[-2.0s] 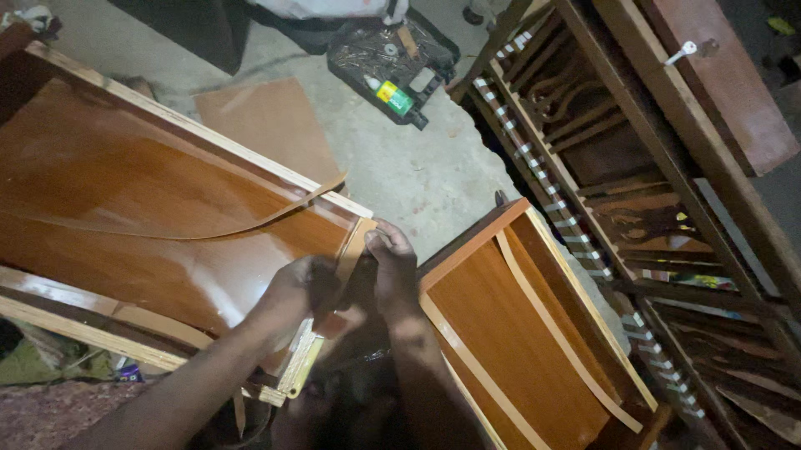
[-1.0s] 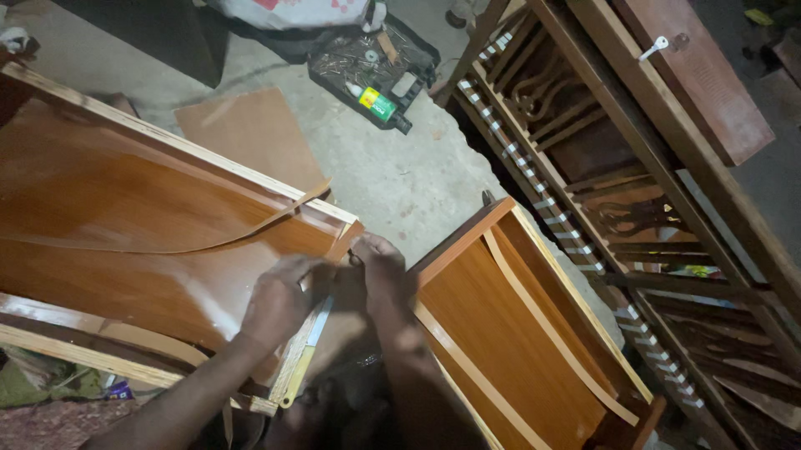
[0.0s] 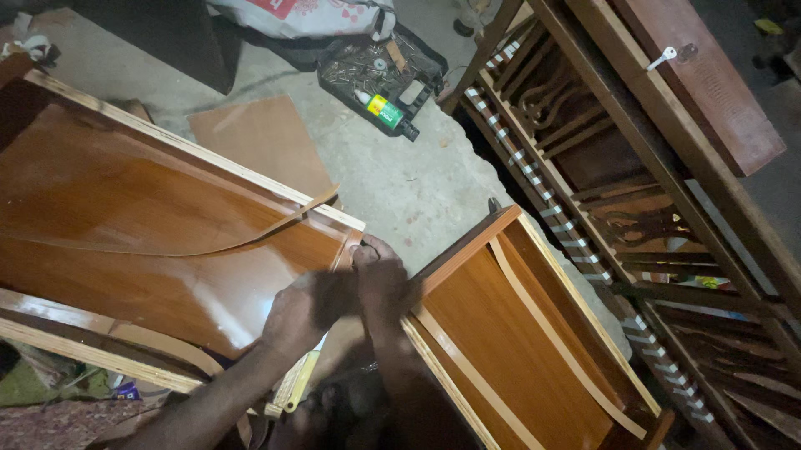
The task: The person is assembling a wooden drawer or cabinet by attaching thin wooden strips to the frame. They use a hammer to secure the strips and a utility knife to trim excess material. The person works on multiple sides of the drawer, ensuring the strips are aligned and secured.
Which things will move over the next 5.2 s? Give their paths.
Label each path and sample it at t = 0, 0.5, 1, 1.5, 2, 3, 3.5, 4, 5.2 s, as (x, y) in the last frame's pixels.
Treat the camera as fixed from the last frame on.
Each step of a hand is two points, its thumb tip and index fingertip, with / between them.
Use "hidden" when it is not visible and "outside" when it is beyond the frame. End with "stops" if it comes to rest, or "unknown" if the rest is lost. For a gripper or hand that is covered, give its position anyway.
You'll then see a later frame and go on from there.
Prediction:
short wood-grain edge strip: (340, 265) (343, 264) (344, 261) (342, 260) (342, 259) (317, 293) (321, 312) stops
left hand: (340, 299)/(341, 281) (333, 302)/(341, 272) (336, 298)/(337, 274) (337, 302)/(336, 279) (346, 311)/(333, 277) (303, 316)/(314, 267) (298, 356)/(296, 345) (290, 352)/(285, 350) (292, 360)/(285, 359)

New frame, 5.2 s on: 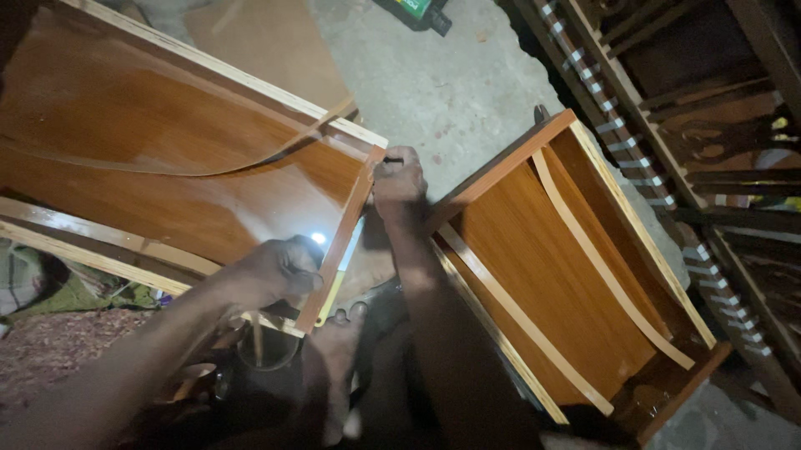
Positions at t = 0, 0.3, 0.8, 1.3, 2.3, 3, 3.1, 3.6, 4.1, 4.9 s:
short wood-grain edge strip: (340, 241) (339, 239) (339, 233) (341, 234) (341, 248) (325, 257) (331, 253) (347, 234) stops
left hand: (314, 284)/(307, 282) (317, 282)/(310, 273) (316, 277)/(311, 274) (318, 277)/(312, 266) (314, 285)/(307, 281) (313, 283)/(311, 273) (308, 286)/(303, 287) (316, 287)/(313, 269) (306, 290)/(306, 278) (311, 286)/(311, 269)
right hand: (380, 164)/(388, 155) (379, 165)/(387, 156) (376, 163)/(387, 154) (378, 163)/(389, 156) (385, 174)/(392, 165) (325, 187)/(325, 175) (355, 181)/(366, 166) (386, 176)/(397, 161) (395, 178)/(407, 167) (395, 179)/(408, 170)

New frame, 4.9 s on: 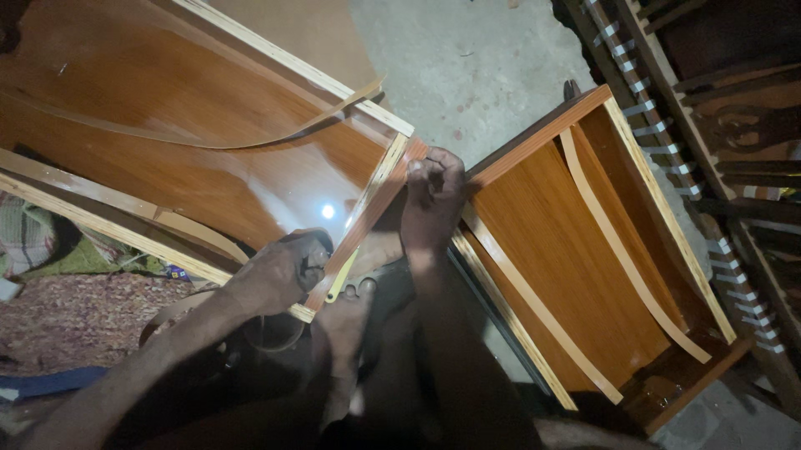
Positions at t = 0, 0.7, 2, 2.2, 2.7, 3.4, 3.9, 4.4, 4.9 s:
short wood-grain edge strip: (364, 225) (363, 227) (364, 217) (359, 226) (364, 220) (363, 224) (362, 220) (361, 220) (349, 233)
left hand: (323, 271)/(324, 253) (321, 271)/(324, 255) (319, 302)/(324, 259) (318, 297)/(315, 277) (323, 288)/(338, 237) (353, 255)/(353, 230) (377, 225)/(361, 194) (373, 208)/(360, 201) (393, 181)/(371, 182)
right hand: (416, 164)/(429, 154) (417, 167)/(429, 156) (414, 166)/(427, 157) (416, 164)/(429, 155) (409, 159)/(415, 146) (407, 154)/(411, 144) (405, 156)/(411, 146) (403, 154)/(412, 142) (400, 155)/(408, 147)

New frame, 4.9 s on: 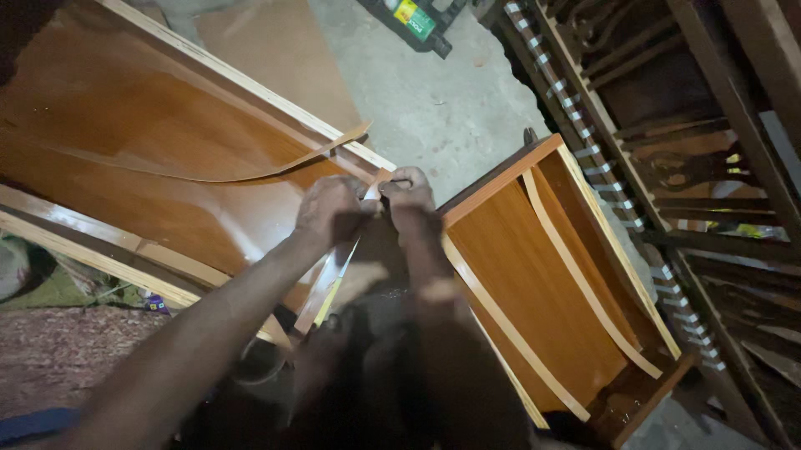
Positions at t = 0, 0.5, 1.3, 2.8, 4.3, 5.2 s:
short wood-grain edge strip: (335, 255) (333, 255) (331, 263) (328, 261) (356, 254) (341, 246)
long wood-grain edge strip: (200, 179) (200, 179) (200, 179) (200, 179) (200, 179) (216, 179)
left hand: (378, 206)/(357, 206) (377, 195)/(359, 197) (376, 191)/(370, 190) (366, 218)/(375, 203) (355, 274)/(349, 215) (251, 193)/(257, 169)
right hand: (382, 183)/(389, 175) (544, 47)/(555, 46) (414, 173)/(430, 151) (378, 200)/(380, 188) (389, 183)/(395, 183) (380, 169)/(399, 127)

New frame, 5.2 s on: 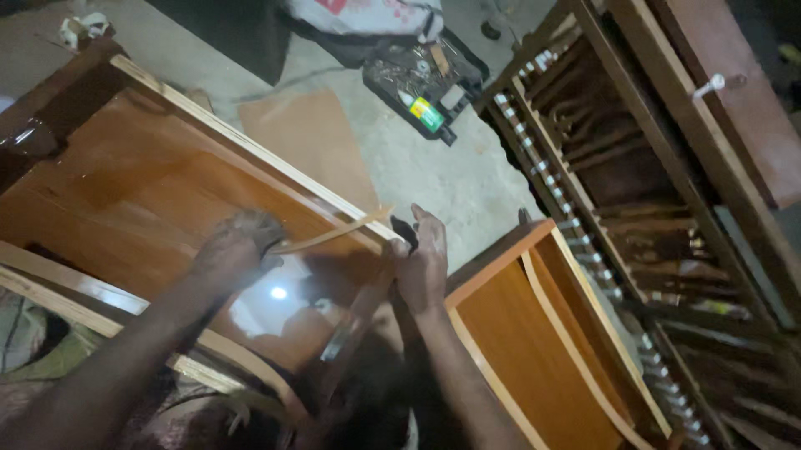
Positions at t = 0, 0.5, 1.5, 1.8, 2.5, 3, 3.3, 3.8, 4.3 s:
long wood-grain edge strip: (244, 246) (240, 222) (237, 169) (266, 169) (246, 184) (252, 145) (261, 148) (274, 150) (268, 139)
left hand: (277, 261)/(284, 238) (302, 243)/(316, 216) (250, 210)/(273, 151) (223, 178)/(247, 139) (163, 164)/(168, 136) (165, 106)/(155, 85) (167, 97)/(156, 87) (157, 72)/(155, 65) (149, 75)/(153, 69)
right hand: (398, 243)/(416, 209) (385, 249)/(410, 207) (471, 257)/(479, 208) (445, 257)/(451, 220) (390, 244)/(396, 210) (376, 218)/(381, 186) (365, 216)/(374, 183) (349, 196)/(358, 173) (342, 183)/(350, 159)

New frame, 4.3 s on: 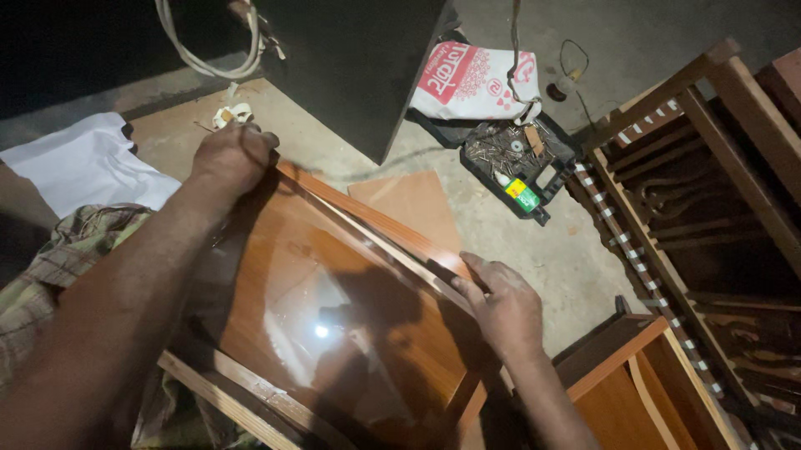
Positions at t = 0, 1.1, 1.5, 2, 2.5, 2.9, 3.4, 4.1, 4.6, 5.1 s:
long wood-grain edge strip: (379, 226) (381, 227) (382, 230) (377, 241) (363, 231) (370, 233) (372, 235) stops
left hand: (268, 156)/(270, 148) (265, 154)/(268, 150) (259, 178)/(265, 162) (269, 183)/(272, 168) (240, 177)/(241, 129) (252, 162)/(267, 153) (296, 157)/(297, 170) (275, 183)/(291, 175) (302, 200)/(322, 192) (358, 248)/(360, 230)
right hand: (456, 281)/(466, 256) (458, 286)/(465, 258) (454, 289)/(463, 263) (444, 297)/(454, 273) (444, 297)/(454, 274) (443, 298)/(453, 275) (442, 298)/(452, 272) (440, 299)/(449, 275) (436, 302)/(448, 280) (438, 299)/(450, 283)

